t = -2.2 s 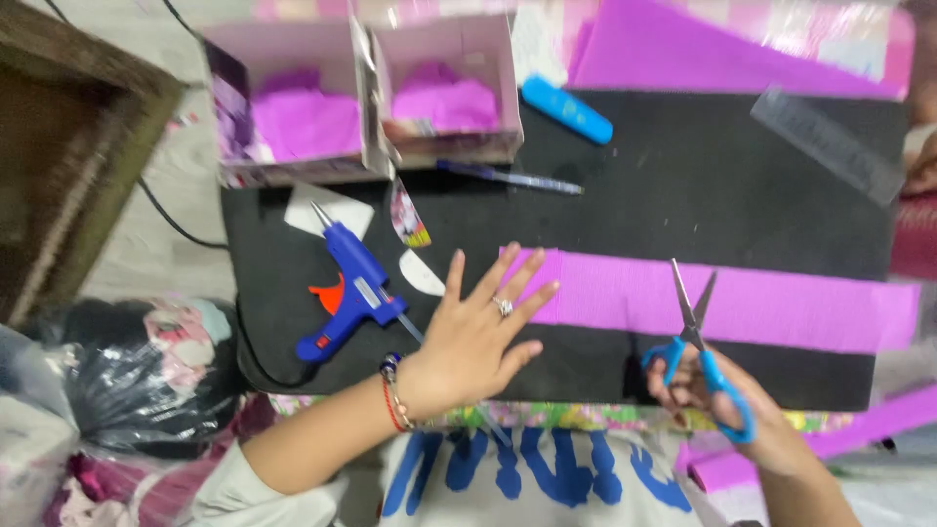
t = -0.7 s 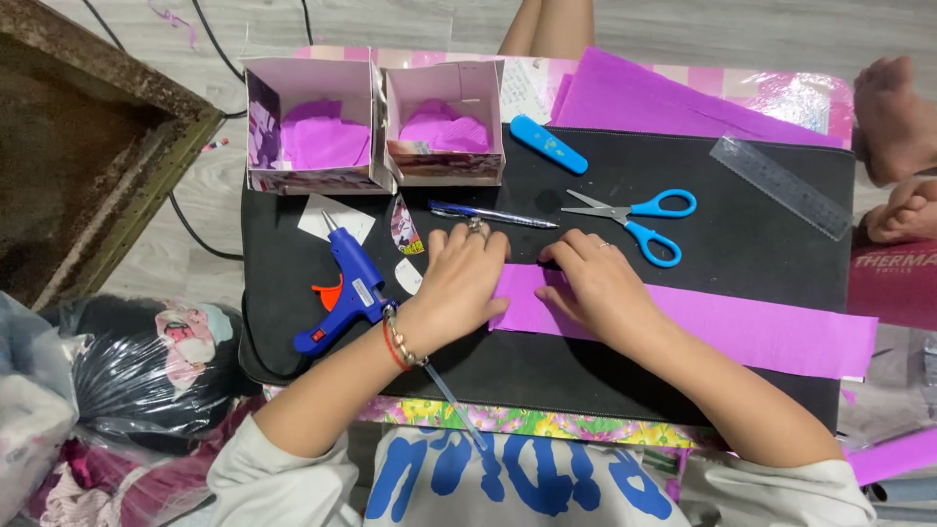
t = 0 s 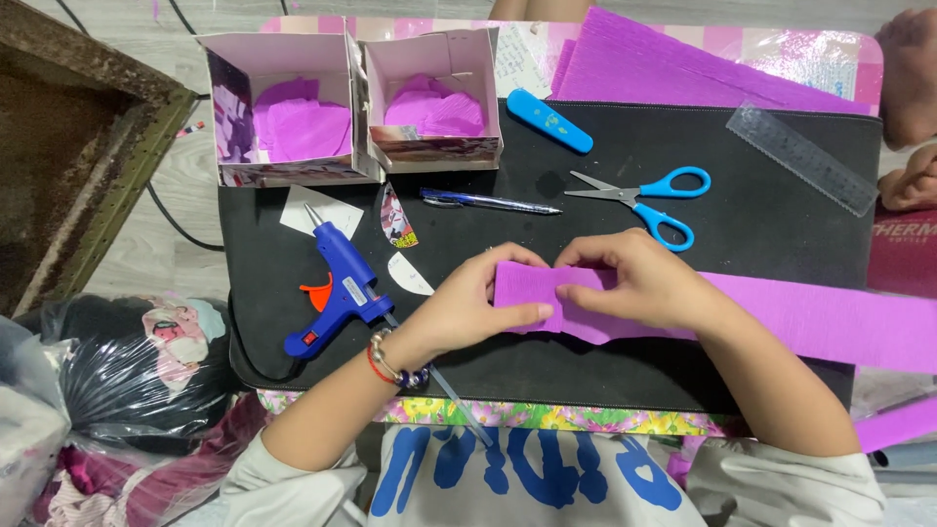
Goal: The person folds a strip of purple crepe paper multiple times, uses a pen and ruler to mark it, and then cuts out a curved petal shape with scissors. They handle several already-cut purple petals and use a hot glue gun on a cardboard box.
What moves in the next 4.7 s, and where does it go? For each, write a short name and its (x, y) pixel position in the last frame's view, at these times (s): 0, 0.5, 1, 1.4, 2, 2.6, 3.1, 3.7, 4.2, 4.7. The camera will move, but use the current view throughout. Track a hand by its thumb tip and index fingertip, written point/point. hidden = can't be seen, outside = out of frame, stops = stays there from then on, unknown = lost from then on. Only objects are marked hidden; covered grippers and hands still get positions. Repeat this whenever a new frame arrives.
long purple crepe paper strip: (717, 313) (696, 304) (705, 294) (726, 304) (726, 307) (700, 303) (705, 312) (701, 306) (700, 289) (702, 284)
left hand: (540, 312)/(542, 269) (547, 304)/(545, 280) (548, 302)/(555, 282) (544, 300)/(554, 282) (534, 301)/(539, 287) (533, 302)/(538, 288) (531, 303)/(539, 288) (532, 298)/(539, 282) (528, 296)/(538, 290) (533, 312)/(541, 292)
right hand: (564, 290)/(552, 284) (592, 284)/(576, 260) (582, 296)/(569, 275) (570, 297)/(570, 285) (567, 296)/(573, 292) (551, 306)/(540, 290) (555, 304)/(543, 292) (551, 301)/(556, 295) (565, 293)/(560, 259) (564, 306)/(569, 303)

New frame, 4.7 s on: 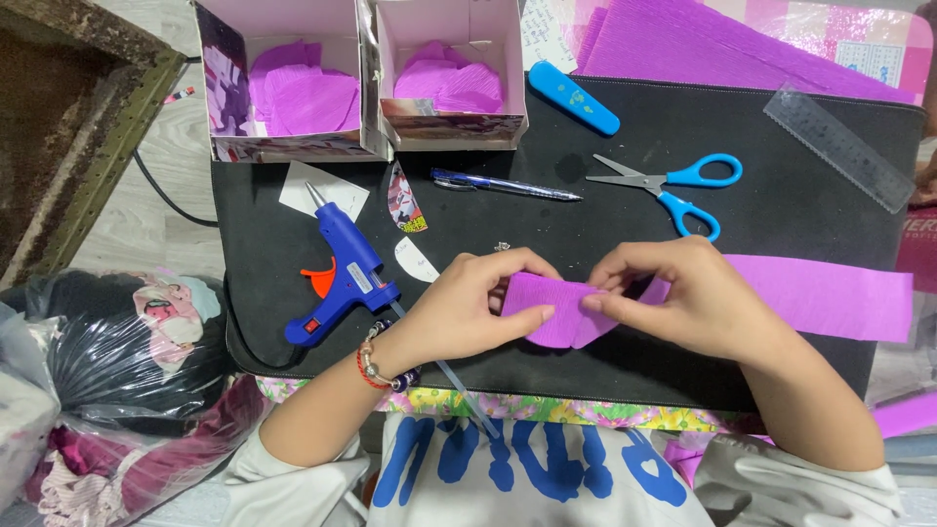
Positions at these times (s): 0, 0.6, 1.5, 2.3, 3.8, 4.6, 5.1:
blue-handled scissors: (662, 184) (662, 184) (662, 184) (662, 184) (769, 333) (590, 367) (584, 364)
long purple crepe paper strip: (739, 290) (749, 272) (755, 284) (738, 285) (716, 275) (714, 262) (709, 262)
left hand: (551, 312)/(559, 290) (555, 304)/(557, 208) (543, 275)/(556, 226) (545, 272)/(557, 228) (557, 276)/(553, 252) stops
right hand: (585, 307)/(590, 304) (599, 269)/(587, 257) (600, 257)/(596, 260) (598, 251)/(588, 251) (761, 329)/(718, 338) (596, 406)/(556, 409) (586, 401)/(557, 404)

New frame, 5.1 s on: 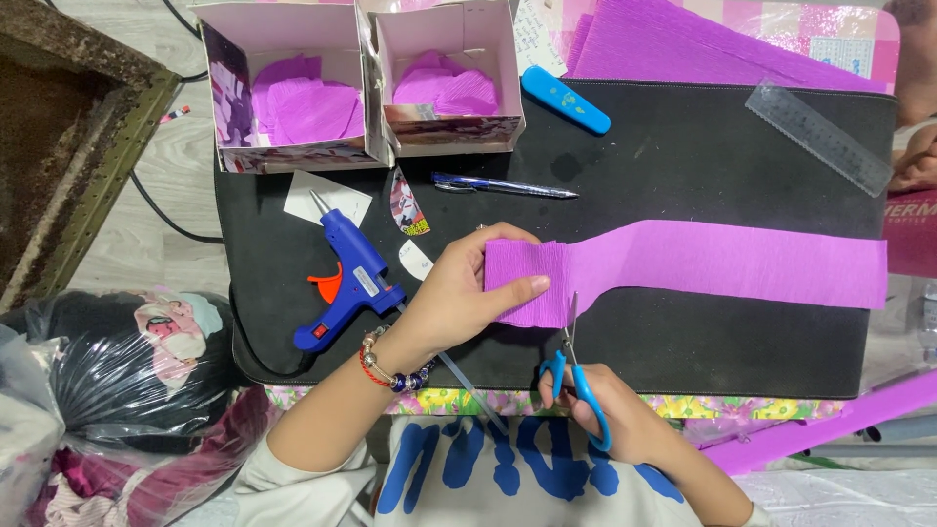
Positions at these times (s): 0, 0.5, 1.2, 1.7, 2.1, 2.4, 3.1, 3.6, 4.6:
blue-handled scissors: (571, 365) (570, 362) (568, 362) (569, 362) (566, 367) (564, 363) (564, 357) (564, 355) (561, 347)
right hand: (576, 401)/(550, 407) (577, 398)/(548, 405) (574, 396)/(548, 407) (573, 399)/(546, 408) (576, 409)/(543, 410) (572, 402)/(544, 409) (567, 396)/(542, 406) (561, 393)/(544, 407) (552, 385)/(550, 414)

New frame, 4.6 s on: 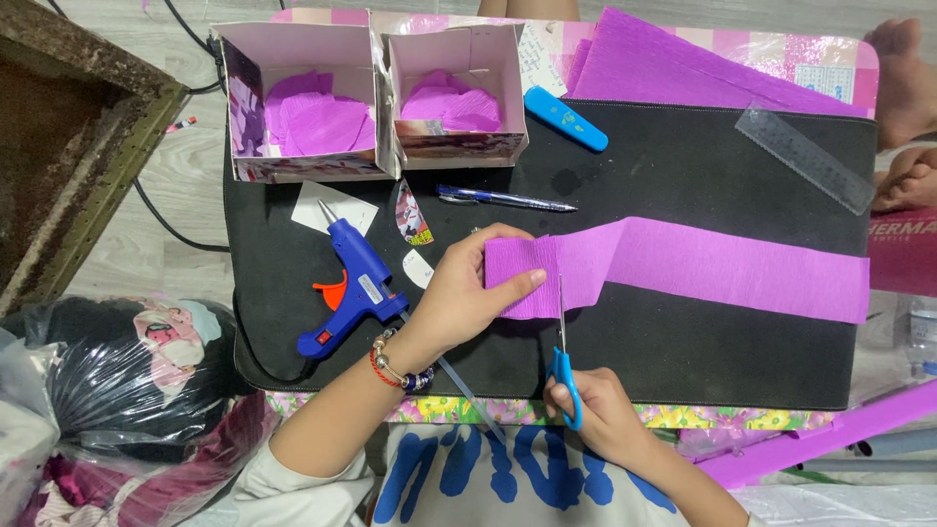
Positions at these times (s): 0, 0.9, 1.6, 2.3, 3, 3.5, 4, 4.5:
blue-handled scissors: (564, 350) (564, 344) (564, 339) (564, 336) (566, 331) (563, 336) (531, 333) (531, 333)
long purple crepe paper strip: (681, 259) (680, 262) (683, 262) (684, 262) (712, 269) stops
folded purple crepe paper piece: hidden hidden hidden hidden (527, 290) (481, 241) (487, 246) (489, 251)
left hand: (542, 278)/(540, 248) (546, 287)/(544, 259) (547, 288)/(543, 261) (548, 285)/(545, 259) (551, 292)/(546, 265) (500, 238)/(482, 211) (511, 243)/(495, 212) (508, 246)/(493, 217)
right hand: (555, 388)/(552, 418) (554, 379)/(545, 405) (552, 375)/(543, 399) (550, 374)/(544, 400) (554, 364)/(546, 395) (555, 374)/(586, 375) (598, 330)/(594, 325) (769, 319)/(760, 308)

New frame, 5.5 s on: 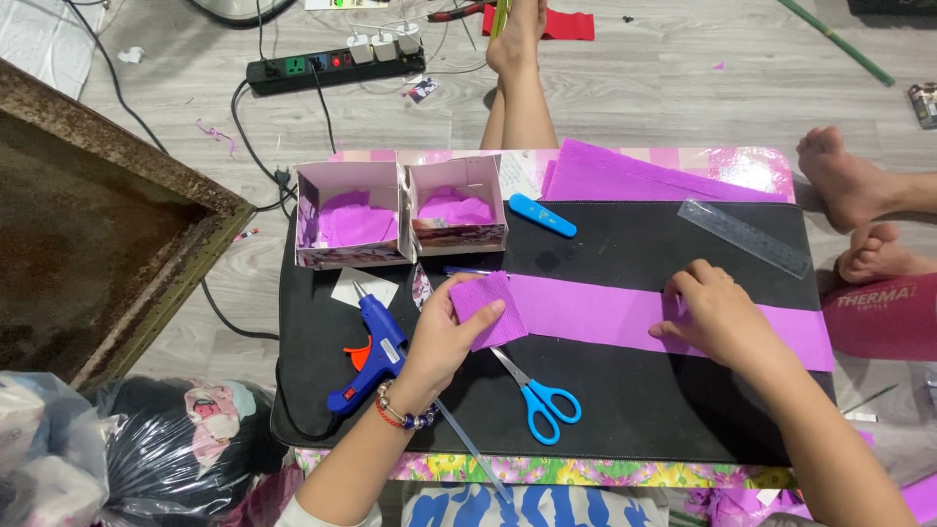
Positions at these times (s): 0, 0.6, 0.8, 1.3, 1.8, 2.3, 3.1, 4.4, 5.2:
long purple crepe paper strip: (669, 318) (729, 323) (799, 387) (656, 225) (656, 234) (629, 234) (590, 240) (604, 258) (604, 258)
folded purple crepe paper piece: (488, 310) (489, 313) (487, 312) (479, 310) (480, 308) (478, 307) (471, 304) (479, 316) (540, 338)
flat blue plastic case: (542, 215) (542, 215) (542, 215) (542, 215) (542, 215) (566, 195) (576, 247) (588, 255) (588, 255)
clear plastic ruler: (744, 237) (744, 237) (744, 237) (744, 237) (744, 237) (744, 237) (744, 237) (593, 244) (608, 252)
left hand: (501, 305)/(492, 285) (502, 308)/(493, 287) (500, 306)/(492, 286) (496, 306)/(483, 285) (498, 306)/(484, 283) (498, 305)/(484, 284) (489, 301)/(475, 280) (496, 315)/(483, 293) (552, 342)/(537, 317)
right hand: (655, 335)/(672, 295) (759, 370)/(781, 360) (894, 438)/(883, 380) (632, 197)/(624, 175) (555, 215)/(558, 186) (568, 198)/(557, 192) (576, 262)/(572, 219) (622, 242)/(625, 238) (551, 348)/(542, 324)

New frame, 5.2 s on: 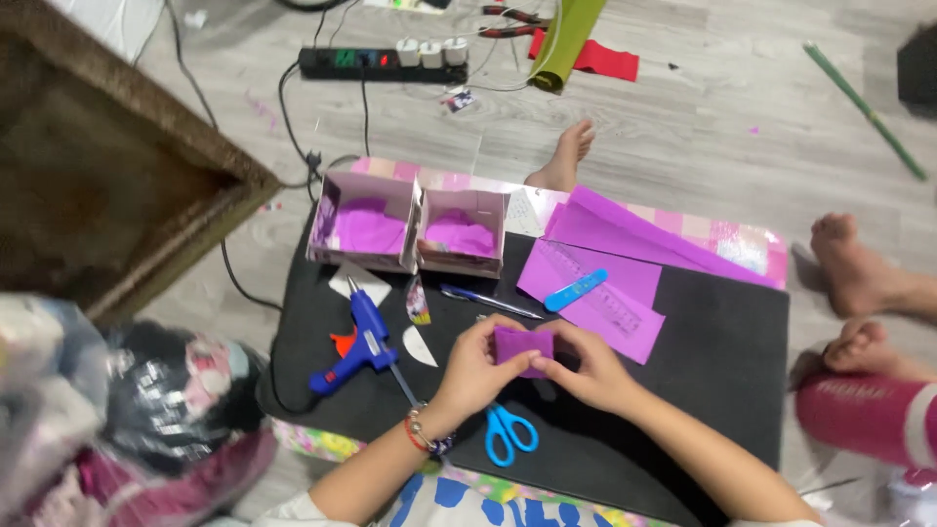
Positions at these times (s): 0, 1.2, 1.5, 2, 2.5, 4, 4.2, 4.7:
blue-handled scissors: (504, 420) (504, 420) (504, 420) (504, 420) (504, 420) (504, 420) (504, 420) (660, 375)
folded purple crepe paper piece: (524, 351) (615, 350) (588, 342) (570, 373) (537, 368) (485, 357) (494, 349) (493, 321)
left hand: (534, 357)/(526, 331) (400, 382)/(409, 374) (425, 426)/(435, 416) (510, 395)/(506, 337) (543, 368)/(539, 340) (496, 358)/(492, 325) (490, 335)/(489, 313) (474, 339)/(477, 330)
right hand: (532, 363)/(529, 338) (623, 362)/(629, 355) (608, 350)/(603, 353) (600, 352)/(585, 346) (573, 373)/(565, 364) (637, 520)/outside (604, 491)/(601, 464) (645, 401)/(665, 369)

